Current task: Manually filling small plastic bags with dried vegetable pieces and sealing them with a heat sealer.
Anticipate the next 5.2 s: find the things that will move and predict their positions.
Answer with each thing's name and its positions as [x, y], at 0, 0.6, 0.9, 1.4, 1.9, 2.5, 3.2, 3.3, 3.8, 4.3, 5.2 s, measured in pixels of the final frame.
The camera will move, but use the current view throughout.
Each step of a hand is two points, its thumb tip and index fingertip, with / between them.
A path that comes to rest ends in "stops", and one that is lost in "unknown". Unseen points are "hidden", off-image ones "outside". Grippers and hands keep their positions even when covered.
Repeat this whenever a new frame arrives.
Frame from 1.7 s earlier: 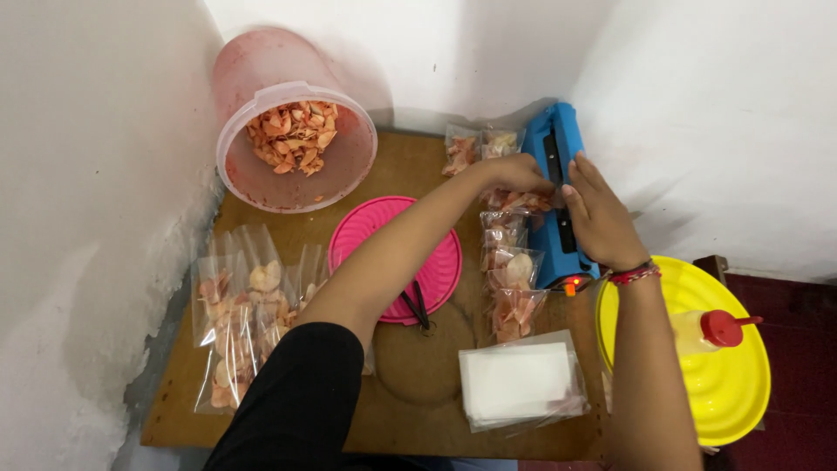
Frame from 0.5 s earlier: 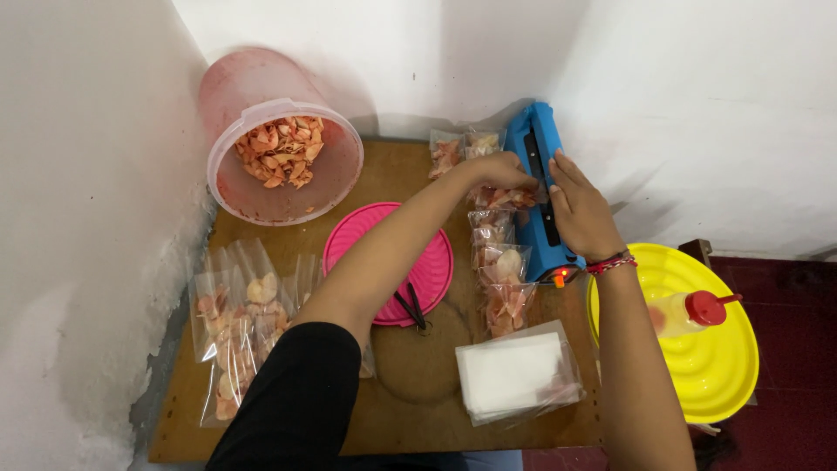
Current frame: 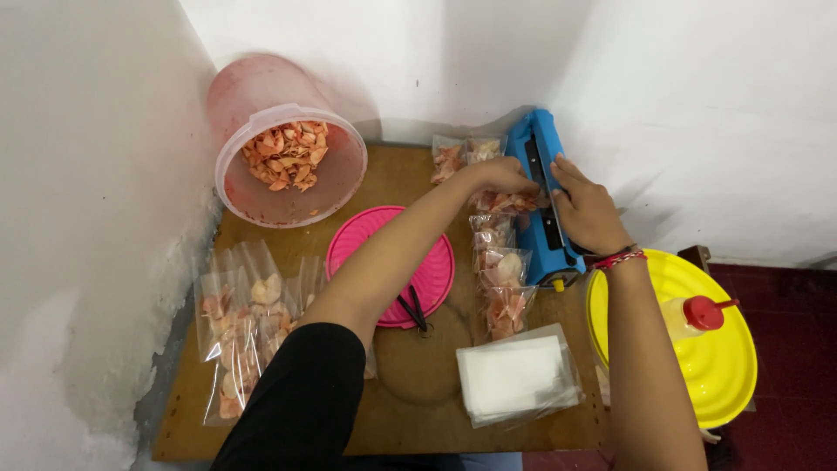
small clear bag of dried pieces: [514, 201] [515, 201] [513, 189] [513, 164] [509, 197] [510, 199] [511, 200] [511, 200] [511, 199] [512, 199] [517, 195]
left hand: [546, 193]/[527, 198] [541, 195]/[526, 190] [541, 182]/[527, 171] [533, 161]/[520, 164] [534, 186]/[522, 193] [536, 190]/[520, 196] [538, 190]/[522, 194] [537, 191]/[523, 195] [537, 191]/[521, 195] [534, 194]/[520, 199] [544, 187]/[529, 195]
right hand: [556, 187]/[551, 163] [566, 170]/[556, 154] [563, 170]/[552, 155] [559, 166]/[549, 157] [568, 182]/[550, 151] [571, 193]/[553, 152] [571, 194]/[557, 151] [571, 193]/[556, 152] [570, 193]/[554, 154] [573, 186]/[558, 144] [572, 174]/[562, 138]

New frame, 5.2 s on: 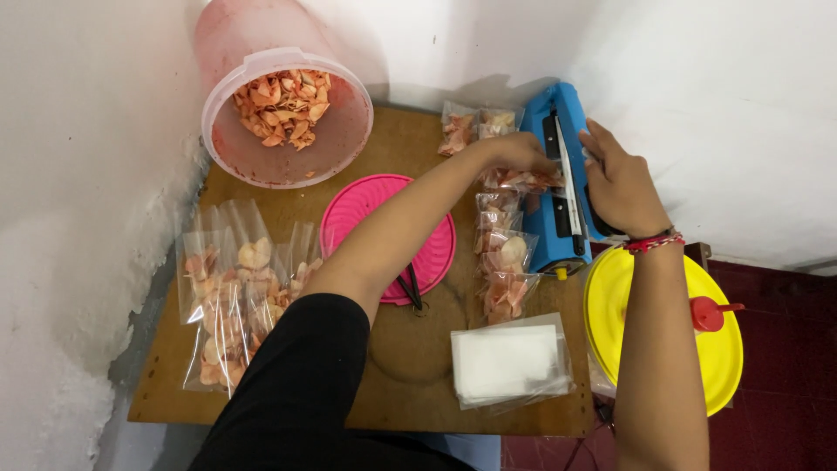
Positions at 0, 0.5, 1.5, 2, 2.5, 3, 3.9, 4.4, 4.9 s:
blue heat sealer: [558, 179] [556, 178] [560, 181] [559, 180] [559, 182] [560, 182] [578, 190] [574, 213] [574, 213]
small clear bag of dried pieces: [527, 178] [520, 179] [525, 180] [524, 181] [523, 182] [524, 180] [539, 157] [537, 147] [543, 175]
left hand: [556, 171]/[540, 179] [557, 173]/[535, 186] [560, 177]/[534, 183] [557, 177]/[537, 183] [559, 179]/[540, 183] [558, 176]/[535, 180] [558, 160]/[542, 162] [548, 161]/[536, 148] [564, 189]/[544, 183]
right hand: [593, 162]/[586, 120] [592, 160]/[587, 124] [587, 165]/[585, 133] [586, 170]/[579, 140] [583, 168]/[579, 140] [577, 172]/[580, 143] [635, 132]/[626, 117] [595, 156]/[594, 147] [591, 163]/[590, 139]

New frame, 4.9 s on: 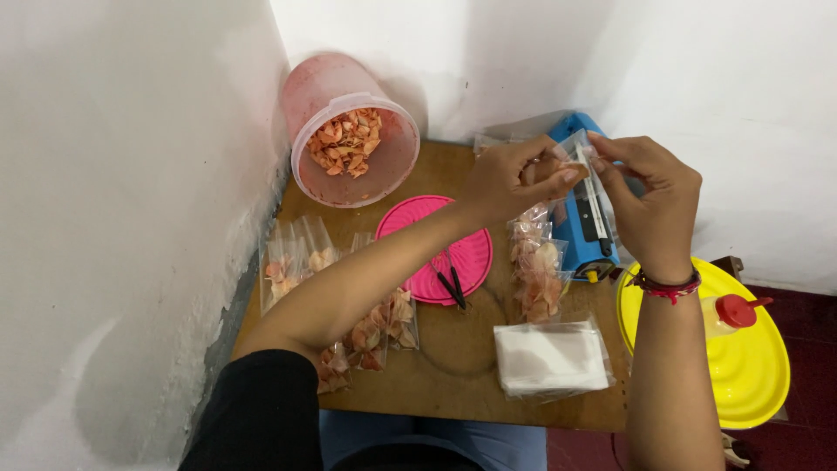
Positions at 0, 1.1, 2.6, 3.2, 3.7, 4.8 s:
small clear bag of dried pieces: [557, 167] [550, 205] [546, 209] [546, 207] [545, 209] [539, 228]
left hand: [574, 174]/[559, 176] [571, 194]/[546, 195] [574, 199]/[560, 207] [575, 198]/[560, 207] [570, 198]/[554, 208] [556, 240]/[549, 216]
right hand: [596, 157]/[592, 137] [629, 137]/[616, 143] [590, 197]/[592, 172] [589, 197]/[594, 171] [658, 163]/[634, 148] [583, 220]/[579, 202]

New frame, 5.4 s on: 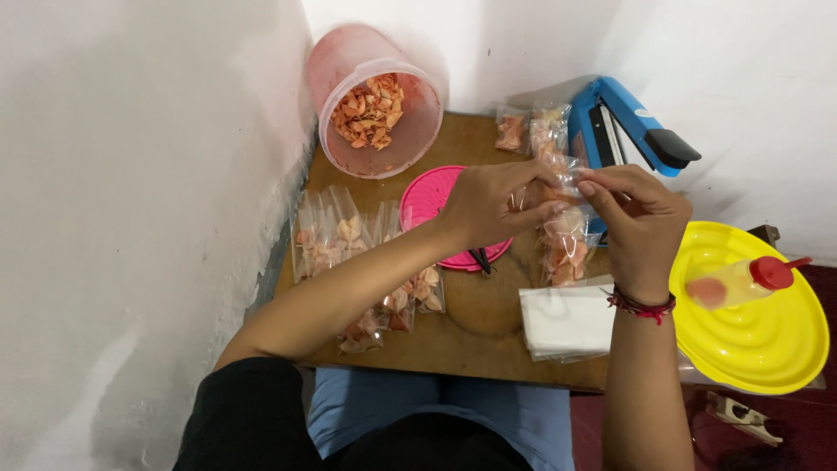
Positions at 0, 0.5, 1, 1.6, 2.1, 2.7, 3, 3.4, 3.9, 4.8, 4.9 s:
small clear bag of dried pieces: [545, 194] [530, 188] [490, 217] [497, 230] [495, 144] [509, 143] [510, 136] [512, 123] stops
small clear bag of dried pieces: [362, 327] [362, 327] [362, 327] [362, 327] [362, 327] [362, 327] [362, 327] [362, 310] [397, 274] [548, 154] [548, 158]
left hand: [558, 205]/[555, 188] [533, 198]/[525, 177] [488, 212]/[490, 201] [481, 209]/[515, 230] [414, 221]/[417, 207] [342, 254]/[328, 242] [341, 267]/[314, 257] [353, 270]/[336, 271] [399, 246]/[391, 255] [561, 117]/[569, 100] [555, 113]/[564, 100]
right hand: [582, 180]/[585, 172] [567, 197]/[574, 192] [535, 218]/[545, 214] [523, 200]/[517, 196] [508, 114]/[506, 113] [516, 109]/[516, 110] [473, 151]/[472, 150] [451, 245]/[443, 234] [422, 262]/[410, 234] [591, 106]/[580, 95] [596, 108]/[587, 100]

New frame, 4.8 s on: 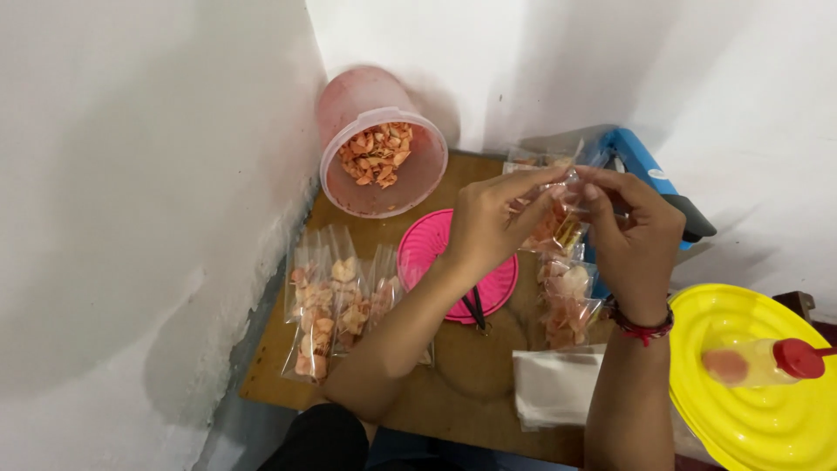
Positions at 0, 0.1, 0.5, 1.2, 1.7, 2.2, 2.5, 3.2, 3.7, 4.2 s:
small clear bag of dried pieces: [551, 216] [551, 219] [554, 217] [547, 205] [542, 203] [540, 211] [550, 211] [543, 232] [533, 224] [545, 236]
left hand: [556, 193]/[565, 177] [551, 188]/[560, 176] [572, 246]/[543, 235] [554, 230]/[547, 207] [552, 227]/[554, 203] [547, 234]/[547, 225] [559, 238]/[551, 191] [525, 191]/[539, 157] [522, 184]/[537, 165] [517, 187]/[542, 179]
right hand: [591, 182]/[580, 170] [597, 184]/[587, 175] [605, 186]/[595, 178] [578, 192]/[571, 178] [559, 221]/[560, 195] [561, 215]/[561, 189] [583, 194]/[575, 186] [589, 191]/[579, 173] [585, 195]/[576, 178] [603, 197]/[590, 183]

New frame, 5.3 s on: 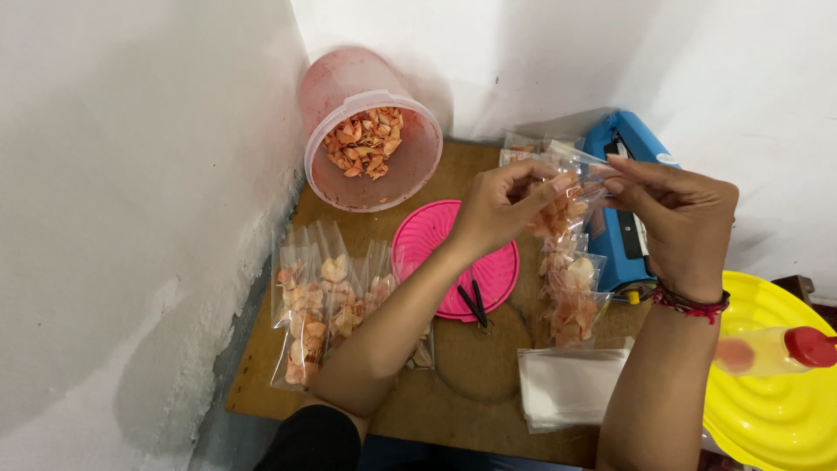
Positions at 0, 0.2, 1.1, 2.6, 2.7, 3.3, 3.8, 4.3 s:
small clear bag of dried pieces: [560, 198] [562, 196] [555, 193] [593, 204] [592, 205] [582, 205] stops
left hand: [563, 183]/[563, 189] [561, 181]/[564, 181] [553, 178]/[554, 184] [627, 199]/[600, 207] [624, 199]/[598, 205] [624, 200]/[594, 205] [620, 201]/[590, 206] [627, 192]/[594, 202]
right hand: [613, 178]/[619, 156] [610, 179]/[615, 158] [595, 182]/[605, 152] [644, 166]/[638, 141] [647, 166]/[641, 142] [638, 179]/[635, 154] [626, 194]/[636, 163] [630, 189]/[636, 162]

